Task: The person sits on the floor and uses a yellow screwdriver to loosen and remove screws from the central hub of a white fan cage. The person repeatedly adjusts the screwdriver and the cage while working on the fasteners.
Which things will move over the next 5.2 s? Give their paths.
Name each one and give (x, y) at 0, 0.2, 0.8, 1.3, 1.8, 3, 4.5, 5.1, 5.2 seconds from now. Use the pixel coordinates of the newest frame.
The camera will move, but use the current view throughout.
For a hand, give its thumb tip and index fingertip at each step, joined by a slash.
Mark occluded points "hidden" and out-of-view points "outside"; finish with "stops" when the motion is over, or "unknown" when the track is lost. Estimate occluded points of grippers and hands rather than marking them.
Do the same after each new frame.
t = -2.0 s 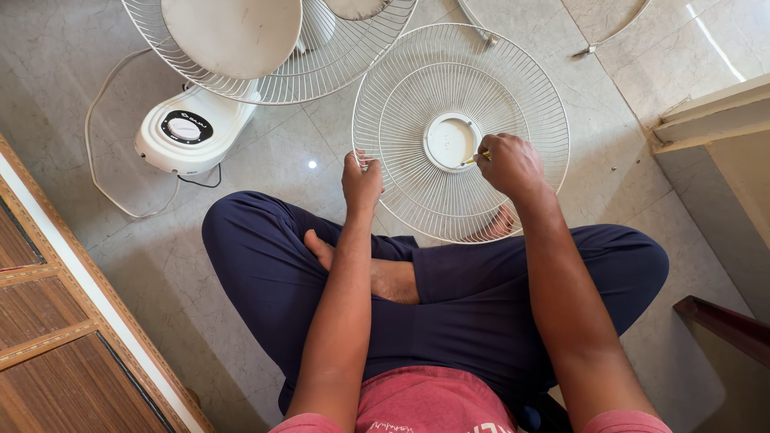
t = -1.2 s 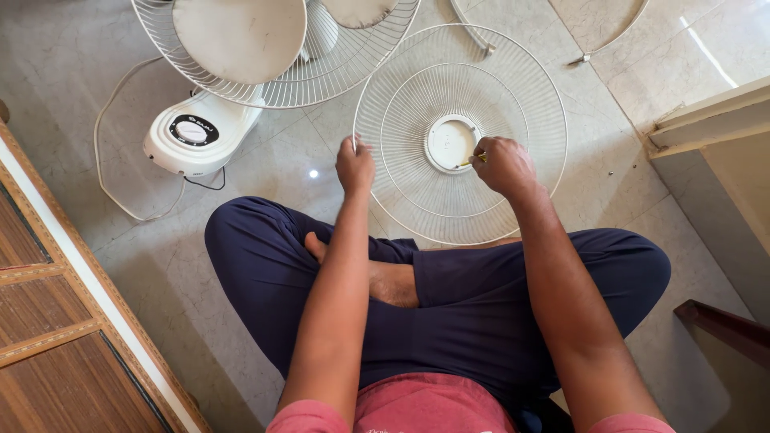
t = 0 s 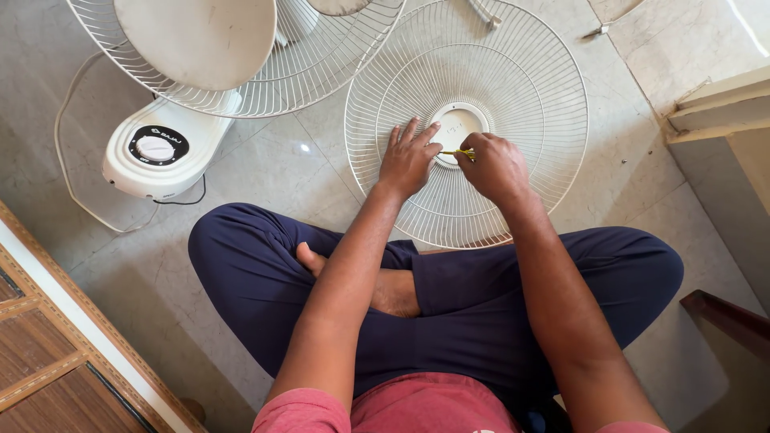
yellow screwdriver: (463, 153) (472, 150) (510, 126) (454, 144) (454, 146) (472, 154) (463, 163) stops
left hand: (425, 152)/(437, 152) (429, 153)/(435, 148) (354, 129)/(344, 119) (352, 111)/(366, 115) (382, 140)/(424, 140) (371, 135)/(419, 134) (383, 140)/(422, 140) stops
right hand: (457, 154)/(468, 150) (466, 149)/(478, 146) (487, 128)/(494, 127) (445, 152)/(450, 145) (446, 156)/(449, 154) (467, 160)/(471, 146) (447, 165)/(458, 163) stops

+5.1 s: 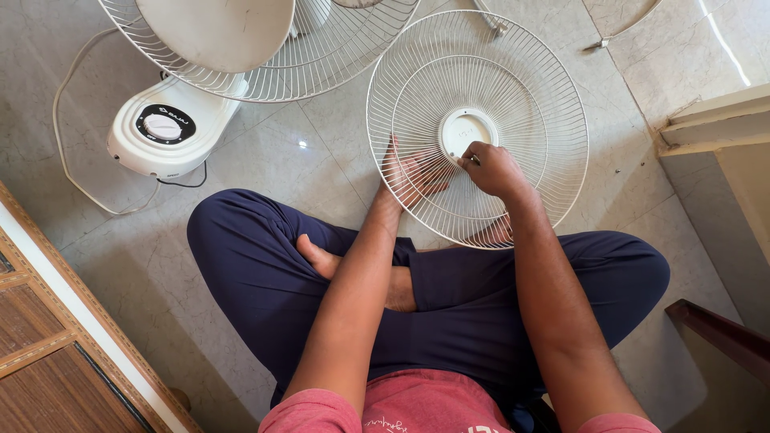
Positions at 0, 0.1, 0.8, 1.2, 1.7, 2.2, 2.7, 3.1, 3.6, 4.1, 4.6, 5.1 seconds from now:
yellow screwdriver: (474, 160) (474, 159) (476, 149) (461, 156) (467, 149) (483, 151) (492, 179) (491, 186) (489, 186) (489, 186) (487, 187) (466, 156)
left hand: (392, 135)/(434, 137) (393, 135)/(435, 137) (386, 136)/(433, 144) (387, 136)/(435, 144) (386, 136)/(434, 145) (383, 137)/(429, 141) (382, 136)/(430, 138) (384, 135)/(429, 135) (377, 139)/(421, 141) (374, 138)/(419, 136) stops
right hand: (458, 160)/(468, 162) (458, 160)/(469, 163) (459, 150)/(468, 148) (451, 154)/(459, 155) (458, 150)/(465, 145) (465, 153)/(466, 152) (466, 155)/(464, 155) (463, 160)/(460, 163) (462, 160)/(460, 161) (461, 161)/(459, 158) (456, 161)/(459, 157) (448, 167)/(452, 160)

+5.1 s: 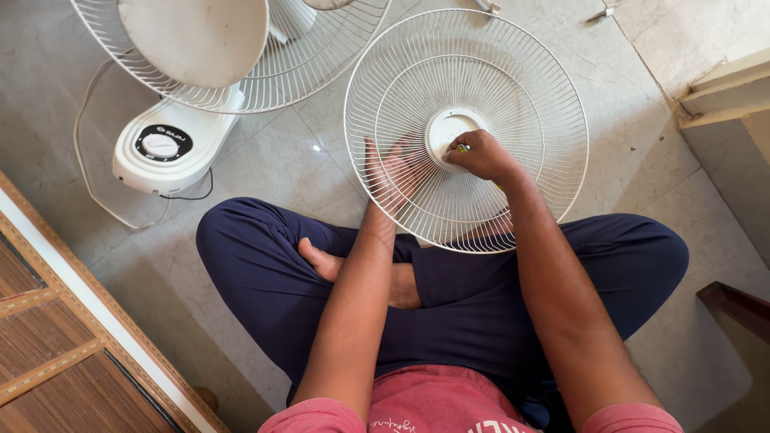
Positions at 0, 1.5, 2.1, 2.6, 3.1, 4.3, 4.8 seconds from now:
yellow screwdriver: (464, 148) (460, 150) (461, 150) (462, 151) (492, 155) (471, 139) (462, 142)
right hand: (446, 161)/(451, 153) (443, 159)/(453, 151) (445, 157)/(458, 148) (445, 157)/(455, 151) (485, 125)/(479, 115) (483, 119)/(484, 104) (465, 126)/(472, 108)

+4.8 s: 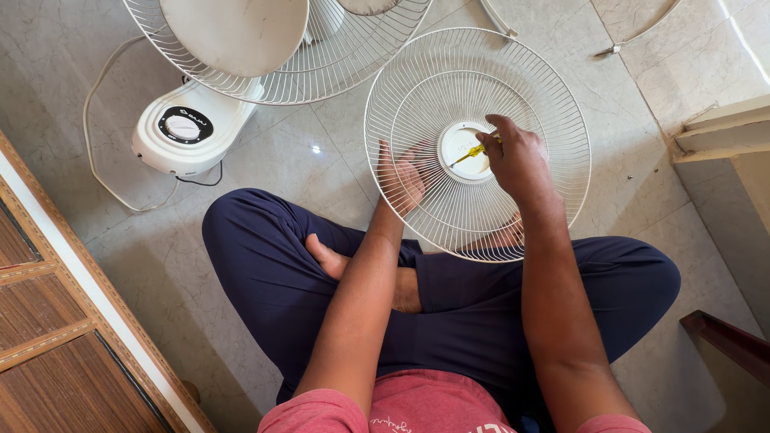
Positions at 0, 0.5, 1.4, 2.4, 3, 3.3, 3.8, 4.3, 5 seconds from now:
yellow screwdriver: (476, 150) (476, 150) (477, 152) (480, 152) (479, 156) (480, 156) (481, 156) (479, 155) (502, 144)
right hand: (481, 135)/(489, 119) (482, 137)/(490, 118) (474, 141)/(487, 131) (480, 148)/(496, 142) (485, 146)/(492, 145) (486, 145)/(495, 148) (488, 144)/(498, 151) (479, 146)/(490, 148) (503, 121)/(517, 133)

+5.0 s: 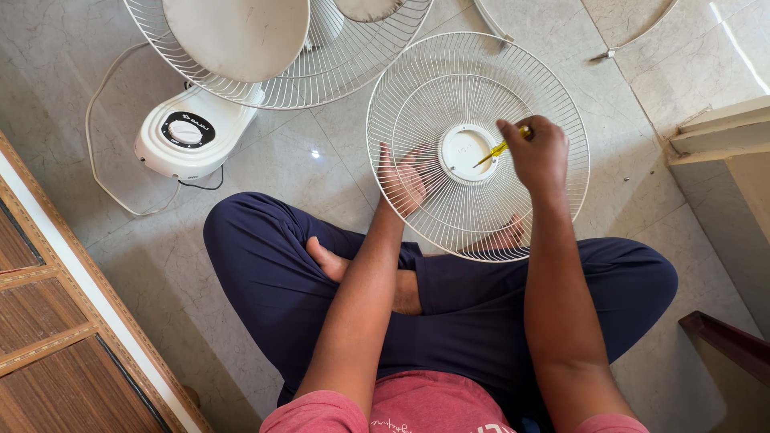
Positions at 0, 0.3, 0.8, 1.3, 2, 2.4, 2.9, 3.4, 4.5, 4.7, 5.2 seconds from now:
yellow screwdriver: (500, 148) (503, 178) (472, 163) (465, 164) (484, 158) (480, 158) (478, 161) (474, 161) stops
right hand: (501, 125)/(515, 137) (485, 135)/(494, 149) (459, 169)/(463, 165) (456, 170)/(463, 167) (475, 165)/(480, 161) (470, 162)/(471, 160) (463, 164)/(468, 162) (460, 163)/(465, 163) (460, 160)/(462, 157) (456, 163)/(461, 161) (453, 159)/(467, 166)

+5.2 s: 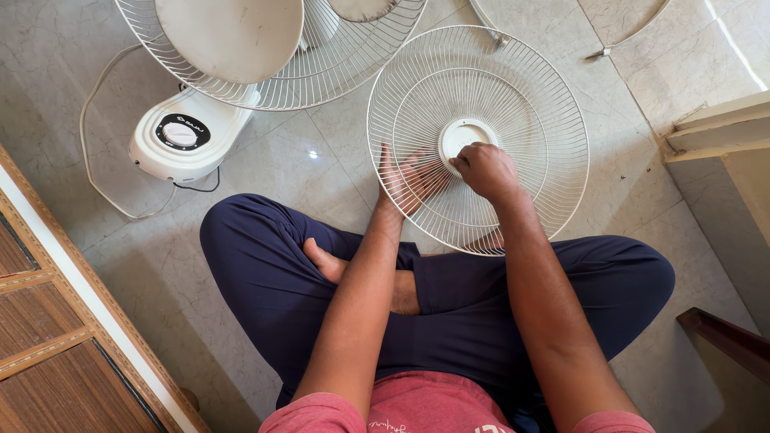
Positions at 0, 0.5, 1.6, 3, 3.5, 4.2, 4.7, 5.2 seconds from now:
yellow screwdriver: (469, 161) (469, 161) hidden (518, 167) (499, 136) (475, 143) stops
right hand: (451, 159)/(464, 166) (454, 163)/(458, 162) (450, 160)/(462, 164) (520, 131)/(515, 115) (514, 117)/(518, 114) (479, 131)/(484, 125) (470, 140)/(483, 133) (478, 129)/(485, 131)

